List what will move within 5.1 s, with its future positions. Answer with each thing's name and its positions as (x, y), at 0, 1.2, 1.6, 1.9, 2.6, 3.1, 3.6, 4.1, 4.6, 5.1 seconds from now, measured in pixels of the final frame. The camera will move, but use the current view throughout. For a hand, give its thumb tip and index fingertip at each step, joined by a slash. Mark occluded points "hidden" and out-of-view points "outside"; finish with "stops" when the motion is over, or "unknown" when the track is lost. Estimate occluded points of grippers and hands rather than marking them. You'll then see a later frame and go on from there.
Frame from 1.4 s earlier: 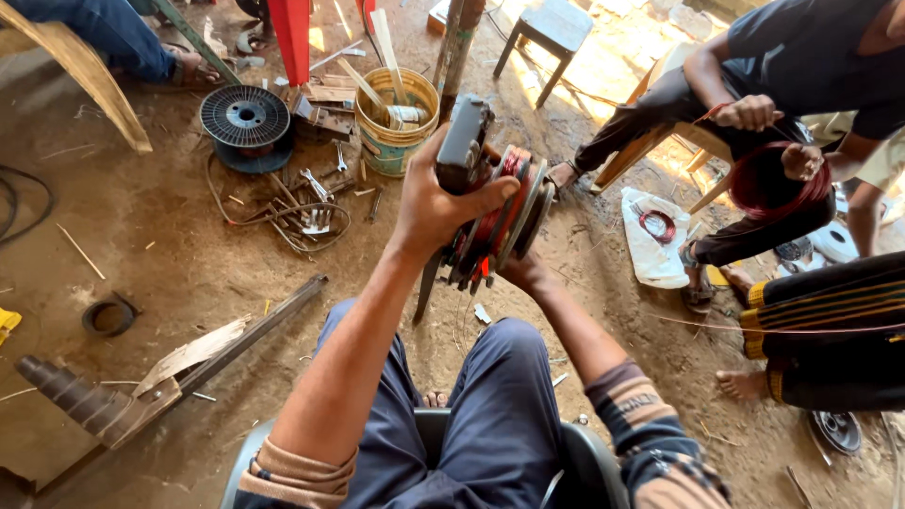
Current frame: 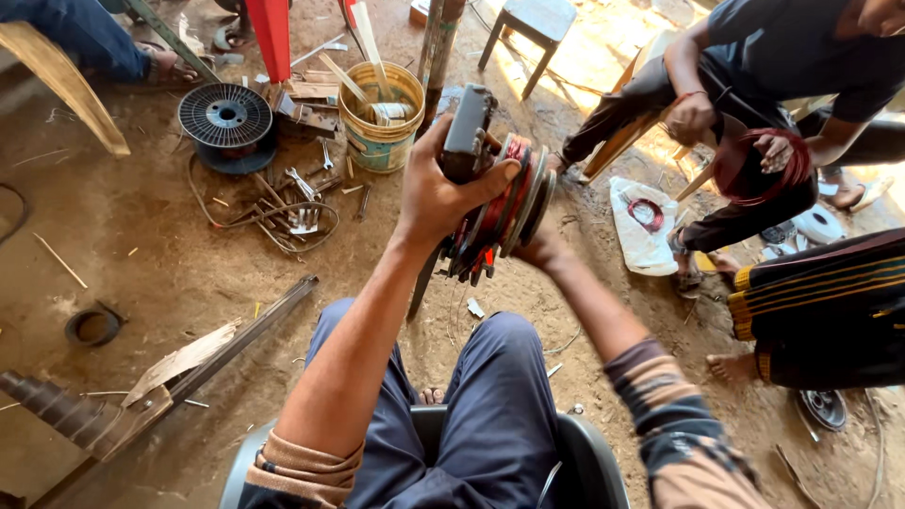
small dark wire guide pad: hidden hidden (482, 381) (573, 133) (494, 334) hidden hidden hidden (463, 414) (473, 386)
left hand: (513, 171)/(488, 142) (511, 170)/(488, 145) (506, 158)/(476, 140) (516, 183)/(490, 157) (504, 167)/(477, 143) (515, 180)/(490, 153) (515, 175)/(490, 149) (514, 166)/(489, 145) (513, 142)/(479, 135) (494, 168)/(491, 150)
right hand: (490, 226)/(483, 210) (484, 256)/(478, 251) (483, 376)/(489, 378) (576, 136)/(569, 136) (499, 345)/(490, 340) (513, 194)/(514, 188) (478, 288)/(480, 278) (464, 254)/(475, 235) (467, 417)/(472, 413) (520, 185)/(514, 189)

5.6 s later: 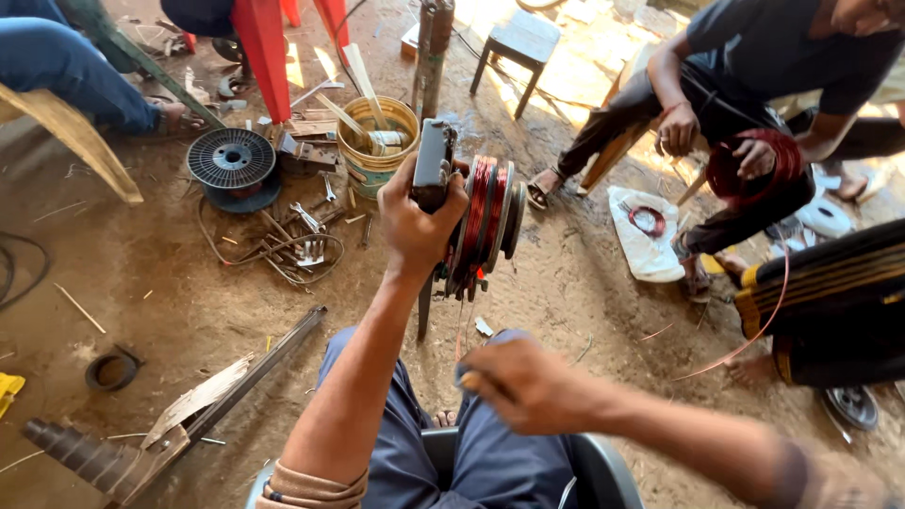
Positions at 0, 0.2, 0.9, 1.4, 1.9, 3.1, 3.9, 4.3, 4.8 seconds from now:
coil winding jig with grey counter and red wire: (472, 213) (482, 219) (480, 218) (491, 218) (462, 210) (454, 208) (464, 221) (443, 213) (441, 212)
small dark wire guide pad: (470, 375) (532, 187) (457, 370) hidden hidden hidden (525, 119) (499, 226) (463, 372)
left hand: (457, 179)/(454, 164) (469, 190)/(468, 174) (465, 185)/(467, 171) (476, 193)/(476, 170) (448, 176)/(448, 163) (439, 178)/(438, 164) (449, 192)/(445, 175) (428, 183)/(427, 169) (425, 183)/(422, 169)
right hand: (481, 372)/(487, 372) (543, 198)/(540, 202) (465, 371)/(470, 375) (514, 192)/(506, 181) (471, 277)/(459, 271) (478, 254)/(454, 244) (539, 122)/(535, 119) (470, 233)/(446, 222) (481, 367)/(488, 369)

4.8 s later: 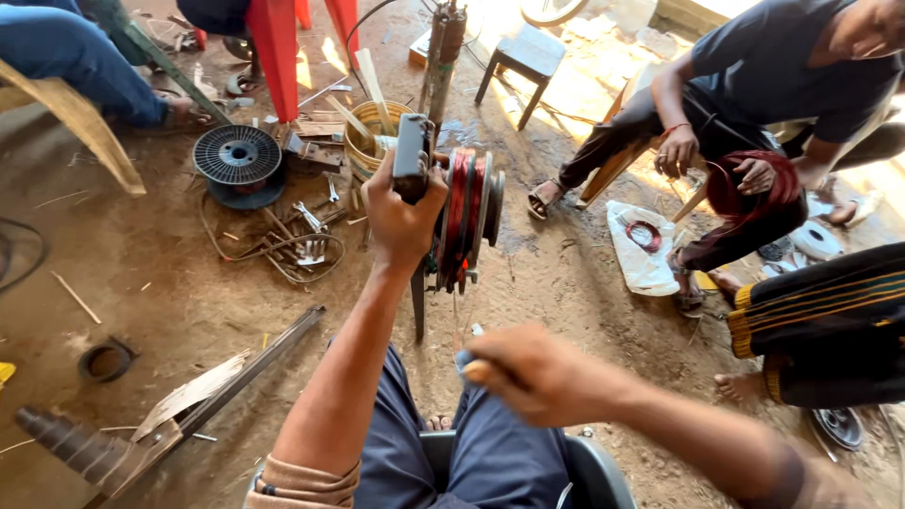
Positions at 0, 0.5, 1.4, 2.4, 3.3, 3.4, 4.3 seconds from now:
coil winding jig with grey counter and red wire: (451, 205) (457, 223) (473, 229) (472, 217) (469, 202) stops
small dark wire guide pad: (468, 363) (487, 291) (518, 176) (541, 139) (479, 351) (526, 218) (512, 328)
left hand: (436, 175)/(433, 162) (438, 199)/(441, 174) (458, 211)/(456, 183) (455, 186)/(451, 176) (452, 170)/(449, 160) stops
right hand: (486, 359)/(493, 362) (473, 235)/(454, 215) (521, 189)/(522, 179) (559, 172)/(537, 174) (492, 355)/(490, 358) (532, 240)/(531, 247) (542, 330)/(518, 323)

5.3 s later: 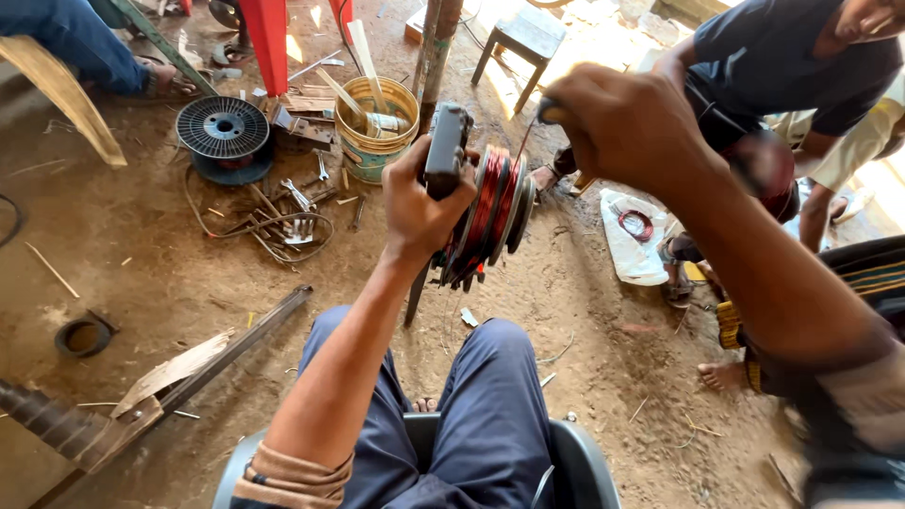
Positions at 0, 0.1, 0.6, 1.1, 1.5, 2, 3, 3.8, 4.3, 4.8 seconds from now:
coil winding jig with grey counter and red wire: (482, 201) (483, 199) (469, 187) (475, 198) (469, 187) (479, 196) (481, 203) (486, 201) (491, 217) (494, 224)
small dark wire guide pad: (549, 110) (528, 169) (468, 346) (476, 348) (483, 350) hidden hidden (505, 343) (613, 149) (516, 273)
left hand: (466, 173)/(466, 155) (467, 175)/(469, 154) (456, 156)/(449, 138) (456, 171)/(457, 148) (453, 158)/(451, 140) (460, 172)/(467, 146) (465, 174)/(469, 147) (479, 168)/(469, 154) (480, 178)/(476, 162) (483, 197)/(479, 174)
right hand: (561, 140)/(551, 140) (526, 157)/(523, 158) (479, 355)/(485, 358) (466, 243)/(453, 227) (516, 364)/(513, 361) (485, 239)/(463, 227) (483, 226)/(463, 210) (506, 345)/(514, 345) (655, 157)/(645, 183) (481, 238)/(477, 202)

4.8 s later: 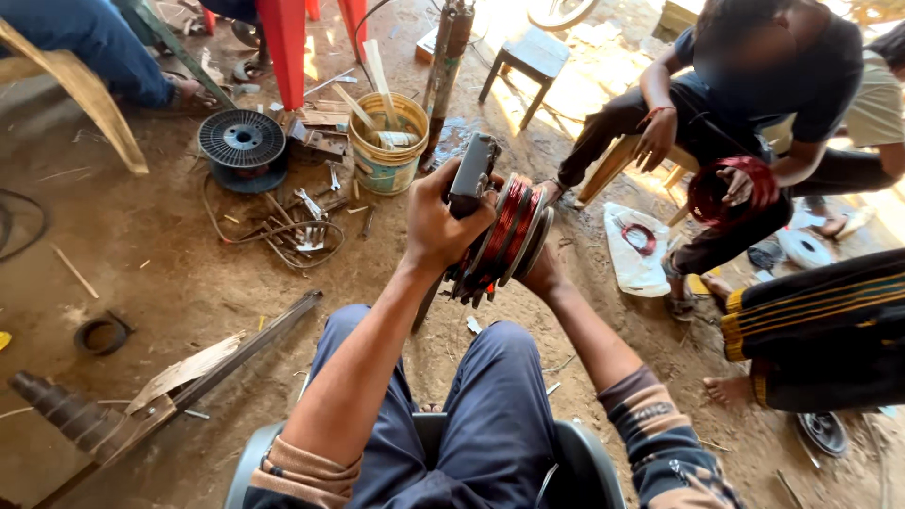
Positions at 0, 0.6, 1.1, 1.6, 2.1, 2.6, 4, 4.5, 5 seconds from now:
coil winding jig with grey counter and red wire: (501, 223) (488, 190) (493, 202) (477, 196) (491, 194) (493, 216) (486, 204) (473, 186) (487, 205)
small dark wire guide pad: (521, 271) (461, 349) (534, 148) (479, 277) (520, 340) (527, 171) hidden (451, 330) (532, 156)
left hand: (490, 197)/(487, 176) (479, 156)/(477, 145) (480, 177)/(479, 159) (465, 164)/(465, 150) (478, 159)/(474, 147) (480, 194)/(479, 170) (470, 181)/(473, 160) (460, 157)/(458, 144) (472, 182)/(472, 160)
right hand: (486, 240)/(483, 205) (468, 350)/(460, 344) (552, 141)/(545, 148) (479, 271)/(459, 269) (524, 344)/(525, 343) (526, 171)/(531, 172) (504, 207)/(493, 182) (453, 333)/(454, 332) (540, 157)/(537, 155)

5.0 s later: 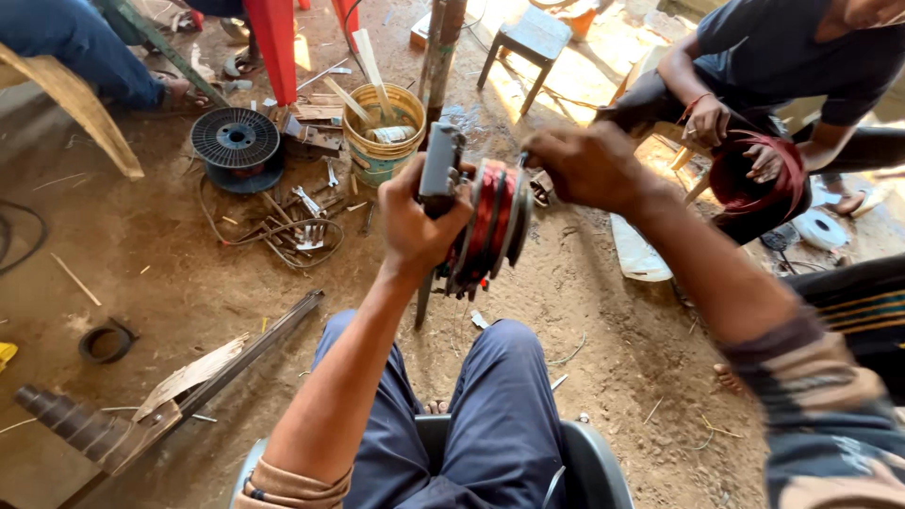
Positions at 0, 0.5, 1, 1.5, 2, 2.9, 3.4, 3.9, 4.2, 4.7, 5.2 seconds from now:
small dark wire guide pad: (527, 157) (468, 305) (545, 146) (485, 284) (561, 181) (490, 369) (477, 371) (466, 374) (518, 156) (463, 318) hidden
left hand: (463, 190)/(462, 166) (455, 180)/(457, 159) (464, 185)/(465, 166) (461, 178)/(459, 162) (474, 186)/(473, 169) (458, 180)/(452, 165) (464, 193)/(465, 167) (454, 176)/(444, 164) (458, 192)/(455, 171) (461, 178)/(458, 155) (472, 195)/(469, 169)
right hand: (536, 159)/(533, 156) (469, 306)/(461, 310) (551, 145)/(549, 149) (480, 283)/(474, 286) (587, 185)/(573, 198) (517, 390)/(504, 386) (491, 238)/(484, 231) (472, 383)/(475, 382) (529, 163)/(525, 156) (465, 316)/(467, 318) (533, 168)/(527, 165)

